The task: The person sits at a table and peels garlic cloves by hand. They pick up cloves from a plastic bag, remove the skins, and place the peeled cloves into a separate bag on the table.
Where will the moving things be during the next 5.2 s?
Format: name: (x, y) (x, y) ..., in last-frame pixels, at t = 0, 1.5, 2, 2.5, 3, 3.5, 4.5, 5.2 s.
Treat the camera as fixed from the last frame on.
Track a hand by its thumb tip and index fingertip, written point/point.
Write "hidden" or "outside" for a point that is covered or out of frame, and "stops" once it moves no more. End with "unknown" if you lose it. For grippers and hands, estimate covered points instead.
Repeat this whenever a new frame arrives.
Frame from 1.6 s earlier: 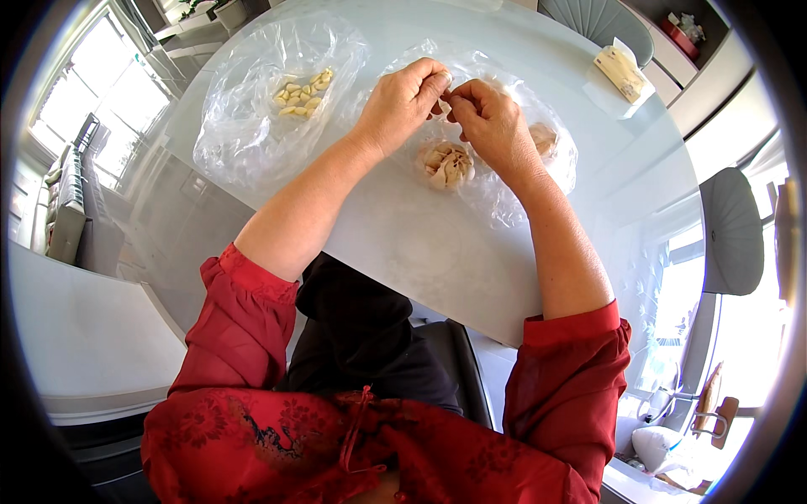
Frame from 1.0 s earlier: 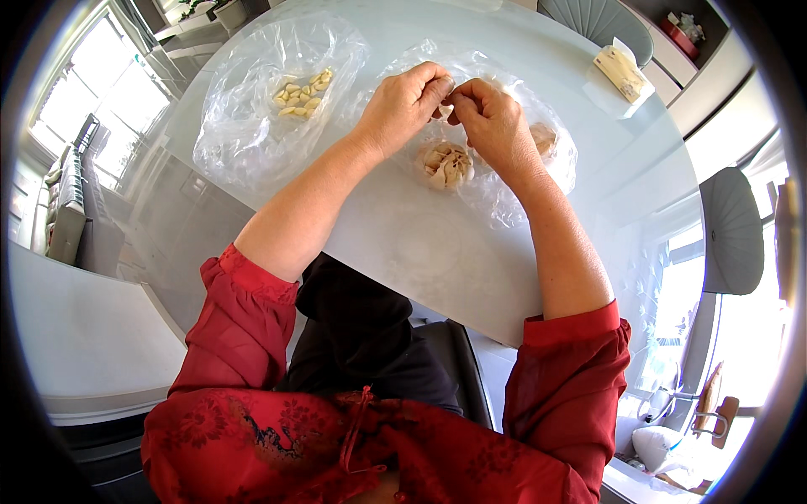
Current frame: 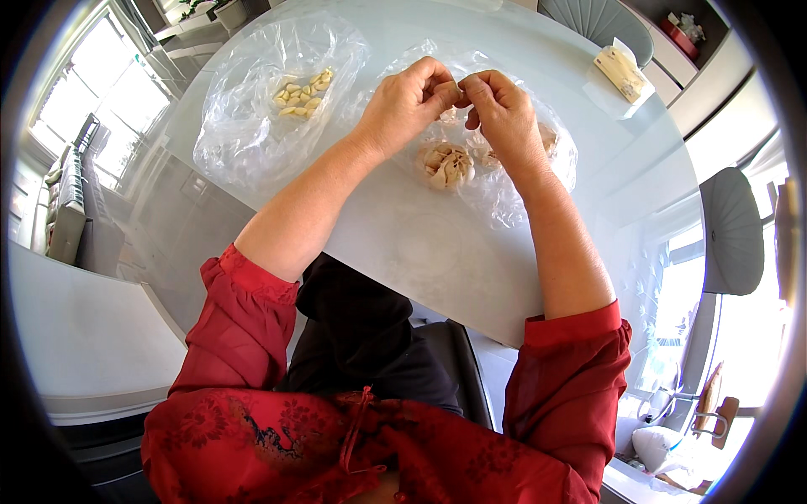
left hand: (457, 90)/(446, 89) (454, 85)/(449, 89) (450, 78)/(448, 85) (447, 75)/(445, 82) (446, 74)/(441, 77) (451, 82)/(440, 83) (448, 86)/(444, 100) (451, 96)/(453, 97)
right hand: (468, 82)/(461, 92) (465, 91)/(458, 99) (467, 93)/(457, 103) (466, 94)/(455, 103) (450, 92)/(453, 109) (456, 99)/(457, 106) (456, 102)/(465, 98) (466, 92)/(471, 95)

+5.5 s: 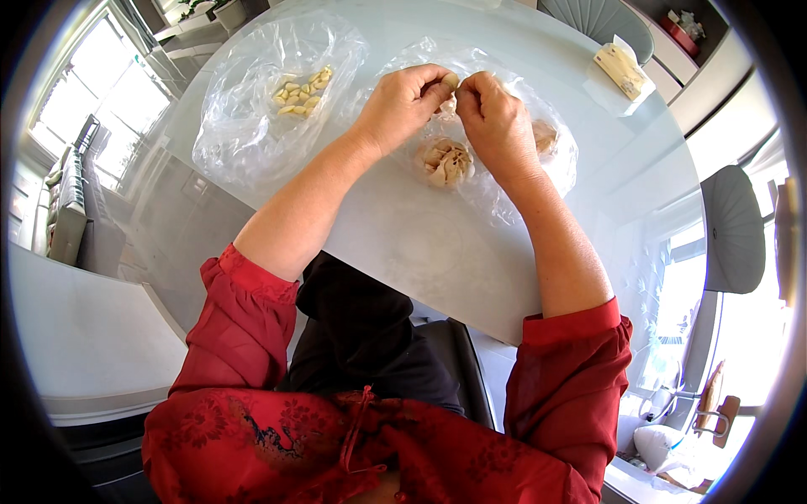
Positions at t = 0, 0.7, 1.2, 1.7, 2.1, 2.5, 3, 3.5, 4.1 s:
right hand: (464, 91)/(469, 95) (462, 86)/(460, 93) (463, 87)/(463, 97) (463, 89)/(460, 100) (456, 88)/(453, 94) (448, 93)/(444, 97) (449, 96)/(443, 100) (458, 95)/(451, 99) (462, 95)/(455, 99)

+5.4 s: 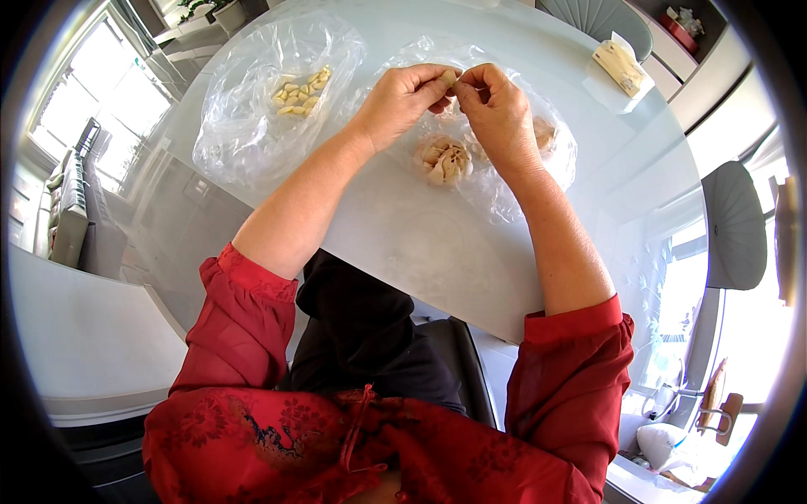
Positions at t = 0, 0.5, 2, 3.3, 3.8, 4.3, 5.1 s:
left hand: (451, 79)/(462, 78) (442, 83)/(457, 66) (442, 79)/(445, 72) (449, 76)/(440, 81) stops
right hand: (460, 85)/(463, 87) (457, 82)/(455, 93) (464, 87)/(452, 93) (452, 97)/(460, 87) (450, 86)/(454, 84) (451, 87)/(448, 74) (460, 88)/(453, 87)

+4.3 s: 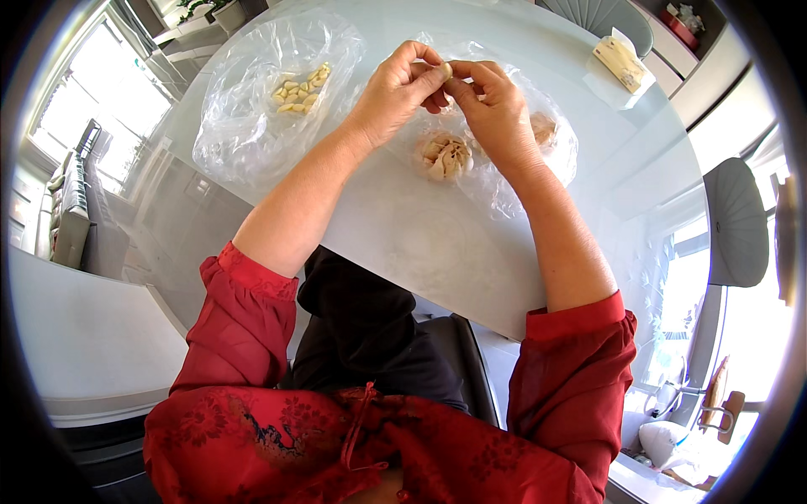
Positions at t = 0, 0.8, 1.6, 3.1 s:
left hand: (447, 67)/(444, 69) (447, 78)/(441, 75) (441, 85)/(443, 80) (441, 83)/(451, 69)
right hand: (450, 82)/(447, 70) (460, 83)/(453, 83) (463, 87)/(453, 91) (467, 81)/(454, 87)

